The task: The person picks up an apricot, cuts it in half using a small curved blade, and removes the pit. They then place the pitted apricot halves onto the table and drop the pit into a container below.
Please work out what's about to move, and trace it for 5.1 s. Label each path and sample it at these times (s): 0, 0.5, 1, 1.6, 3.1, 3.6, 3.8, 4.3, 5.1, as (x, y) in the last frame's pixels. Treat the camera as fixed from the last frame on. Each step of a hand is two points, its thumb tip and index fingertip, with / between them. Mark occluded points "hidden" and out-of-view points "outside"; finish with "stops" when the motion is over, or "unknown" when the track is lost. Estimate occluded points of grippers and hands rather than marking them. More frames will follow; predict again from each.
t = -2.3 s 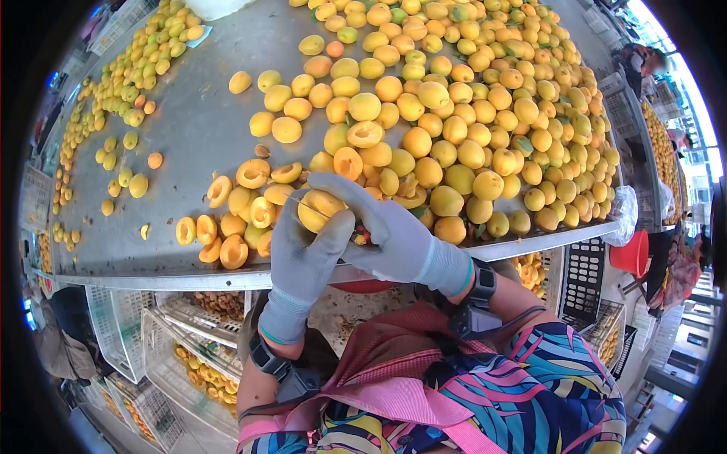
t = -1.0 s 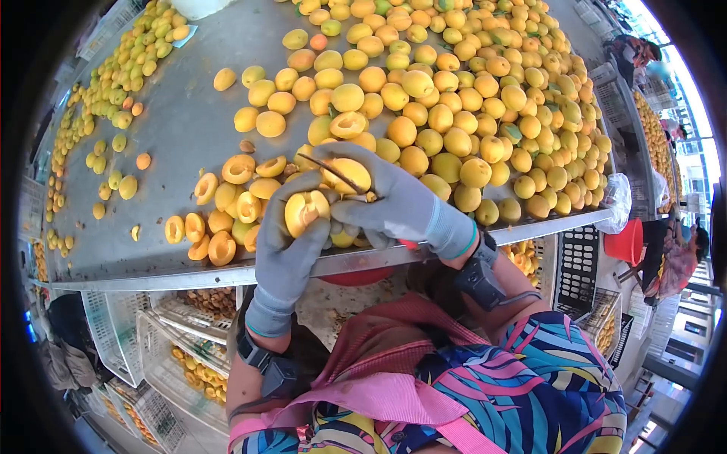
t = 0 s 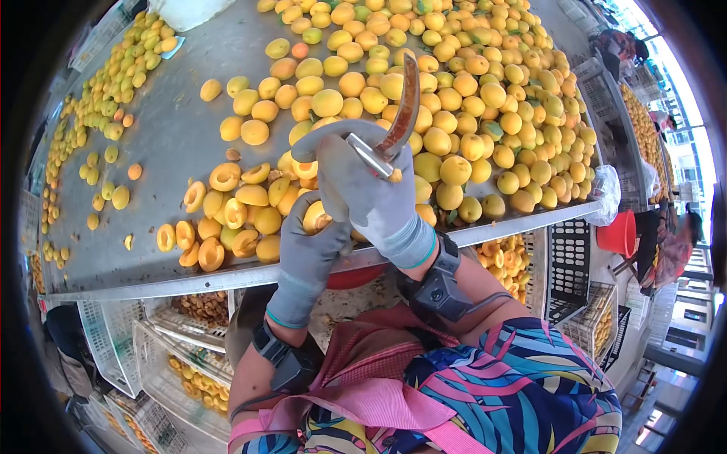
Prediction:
curved knife with red handle: (381, 153) (360, 150) (392, 148) (318, 196) (357, 108) (326, 103) (326, 128) (310, 147) (306, 172)
yellow apricot: (317, 217) (323, 225) (343, 250) hidden hidden hidden hidden hidden hidden
greenish-yellow apricot: (327, 103) (327, 103) (327, 103) (327, 103) (327, 103) (313, 112) (292, 156) (279, 164) (278, 178)
left hand: (348, 215)/(336, 198) (359, 229)/(353, 210) (380, 270)/(379, 240) (350, 236)/(346, 212) (284, 185)/(270, 164) (268, 176)/(266, 161) (255, 168)/(277, 154) (259, 170)/(280, 145) (272, 197)/(280, 154)
right hand: (318, 147)/(315, 136) (305, 161)/(295, 171) (373, 166)/(343, 202) (285, 224)/(283, 204) (339, 109)/(346, 106) (311, 129)/(311, 106) (304, 160)/(298, 136) (296, 156)/(298, 130) (287, 190)/(297, 135)

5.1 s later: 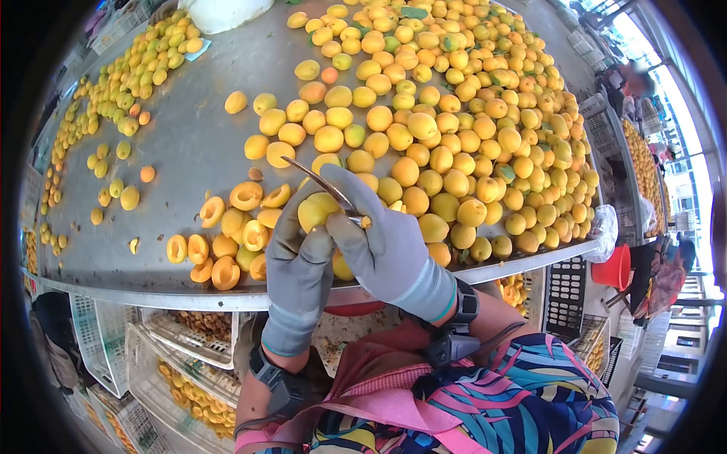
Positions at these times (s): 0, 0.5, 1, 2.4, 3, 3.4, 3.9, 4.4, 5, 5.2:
curved knife with red handle: (349, 210) (345, 192) (356, 203) (341, 220) (337, 222) (341, 225) (333, 225) (330, 222) (329, 236) (333, 244)
greenish-yellow apricot: (319, 212) (319, 207) (310, 200) (312, 209) (306, 211) (310, 214) (301, 211) (300, 208) (297, 223) (298, 232)
left hand: (318, 233)/(318, 187) (318, 214)/(314, 186) (296, 214)/(306, 181) (319, 222)/(310, 188) (315, 222)/(308, 195) (321, 223)/(310, 191) (303, 218)/(298, 191) (303, 220)/(290, 189) (323, 235)/(298, 203) (324, 237)/(303, 213)
right hand: (329, 226)/(341, 171) (336, 207)/(344, 171) (360, 212)/(331, 242) (336, 244)/(339, 174) (331, 242)/(328, 184) (335, 245)/(329, 190) (323, 247)/(320, 183) (321, 245)/(318, 181) (322, 256)/(315, 193) (326, 264)/(308, 205)

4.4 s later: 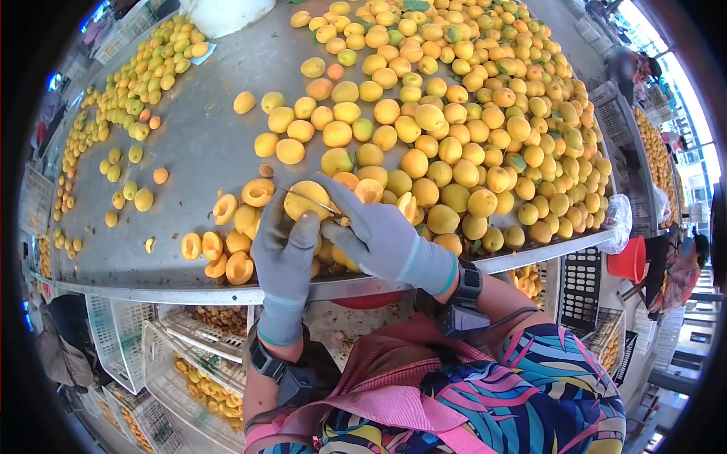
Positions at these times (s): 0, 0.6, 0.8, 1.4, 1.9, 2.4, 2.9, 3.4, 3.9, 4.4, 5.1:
curved knife with red handle: (337, 215) (337, 228) (341, 236) (348, 275) (339, 265) (343, 241) (390, 200) (440, 197) (483, 211) (442, 190) (427, 164)
greenish-yellow apricot: (307, 202) (305, 216) (306, 225) (315, 267) (313, 256) (295, 230) (300, 219) (351, 236) (368, 232) (365, 239) (374, 232)
left hand: (310, 213)/(298, 184) (330, 227)/(306, 197) (332, 230)/(311, 206) (348, 280)/(341, 246) (334, 264)/(326, 231) (308, 232)/(304, 218) (314, 225)/(303, 194) (382, 242)/(368, 215) (402, 239)/(385, 218) (403, 243)/(384, 224) (408, 239)/(395, 220)
right hand: (329, 237)/(324, 175) (331, 248)/(322, 187) (334, 256)/(316, 198) (338, 295)/(295, 245) (324, 289)/(295, 236) (324, 271)/(310, 223) (364, 177)/(368, 129) (389, 191)/(392, 156) (429, 209)/(435, 167) (395, 196)/(392, 181) (445, 122)/(423, 142)

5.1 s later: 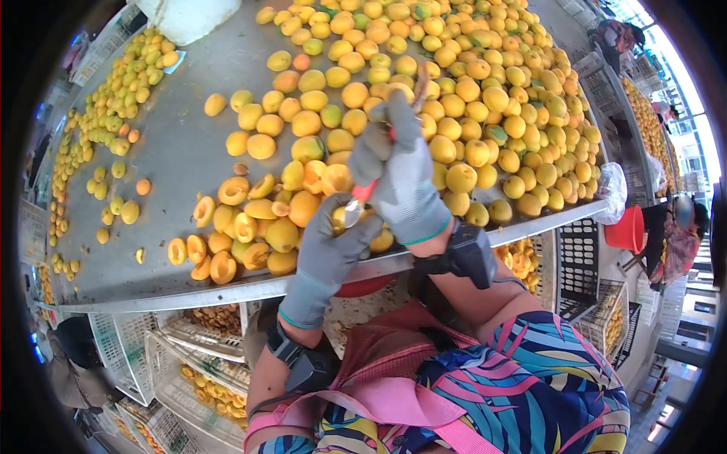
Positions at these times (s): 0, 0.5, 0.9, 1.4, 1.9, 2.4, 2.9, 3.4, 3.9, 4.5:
curved knife with red handle: (389, 142) (434, 123) (440, 122) (349, 157) (320, 187) (330, 195) (333, 183) (329, 185) (330, 186) (337, 190)
orange-yellow apricot: (261, 146) (261, 146) (270, 151) (300, 166) (288, 169) (291, 175) (299, 167) (295, 170) (292, 172) (295, 180)
left hand: (379, 223)/(365, 204) (276, 164)/(266, 143) (277, 162)/(256, 145) (278, 163)/(301, 139) (261, 173)/(292, 149) (280, 178)/(293, 155) (279, 171)/(310, 154) (298, 182)/(297, 161) (294, 186)/(290, 157) (306, 195)/(291, 158)
right hand: (404, 96)/(381, 120) (443, 90)/(423, 102) (444, 92)/(421, 98) (337, 157)/(320, 144) (312, 208)/(319, 143) (319, 218)/(324, 148) (321, 202)/(327, 135) (317, 205)/(316, 136) (321, 208)/(312, 140) (327, 209)/(322, 159)

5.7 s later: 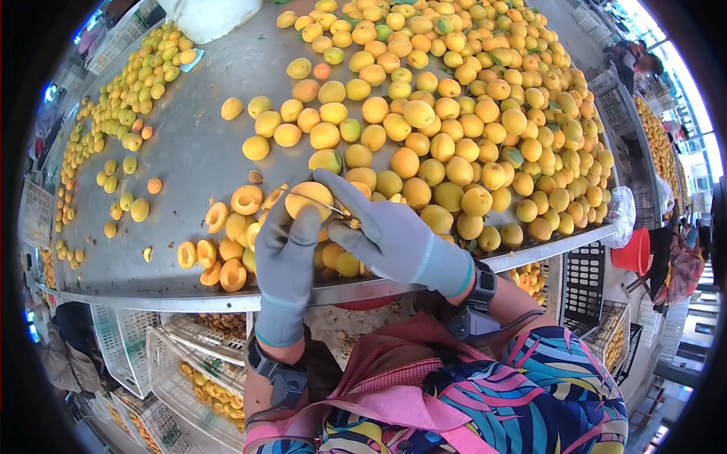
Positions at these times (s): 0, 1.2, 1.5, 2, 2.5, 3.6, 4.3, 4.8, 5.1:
curved knife with red handle: (345, 216) (341, 232) (340, 240) (345, 248) (341, 227) (343, 244) (341, 280) (342, 265) (349, 260)
orange-yellow apricot: (309, 202) (305, 210) (305, 223) (307, 241) (310, 213) (313, 223) (316, 269) (318, 251) (324, 245)
left hand: (313, 210)/(309, 187) (332, 213)/(310, 193) (333, 224)/(315, 210) (327, 246)/(317, 228) (313, 219)/(309, 190) (336, 229)/(322, 203) (337, 286)/(338, 253) (329, 264)/(322, 222) (329, 260)/(326, 218)
right hand: (339, 234)/(329, 171) (328, 247)/(324, 178) (334, 257)/(318, 191) (337, 266)/(311, 210) (332, 248)/(323, 183) (333, 258)/(315, 189) (326, 298)/(296, 249) (324, 289)/(306, 236) (335, 283)/(311, 232)

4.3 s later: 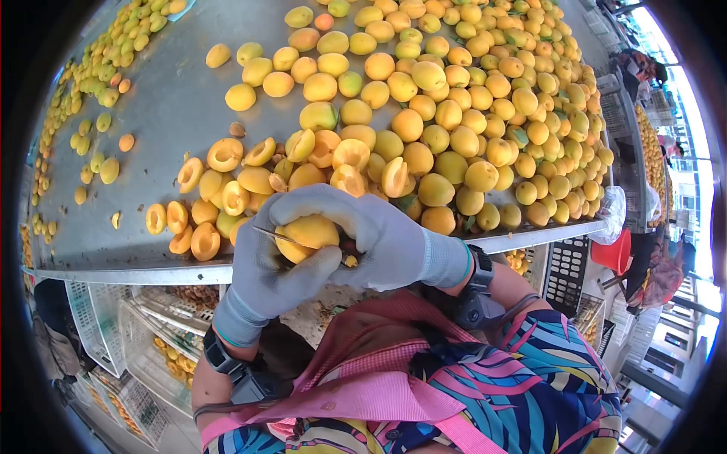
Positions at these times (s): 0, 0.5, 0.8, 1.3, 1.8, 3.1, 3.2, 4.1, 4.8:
curved knife with red handle: (338, 253) (339, 234) (348, 228) (383, 166) (358, 164) (375, 173) (356, 183) (392, 155) (429, 116)
orange-yellow apricot: (307, 238) (310, 216) (317, 208) (309, 190) (319, 197) (315, 229) (309, 230) (316, 201) (350, 228)
left hand: (330, 260)/(335, 219) (321, 233)/(314, 182) (320, 227)/(320, 177) (320, 196)/(317, 152) (346, 204)/(318, 149) (333, 232)/(314, 183) (335, 229)/(311, 175) (341, 211)/(327, 166) (376, 249)/(375, 201)
right hand: (317, 274)/(285, 213) (315, 263)/(297, 196) (329, 256)/(304, 192) (361, 186)/(356, 120) (324, 183)/(340, 115) (327, 201)/(351, 98) (318, 213)/(335, 112) (360, 178)/(357, 101) (412, 92)/(380, 70)

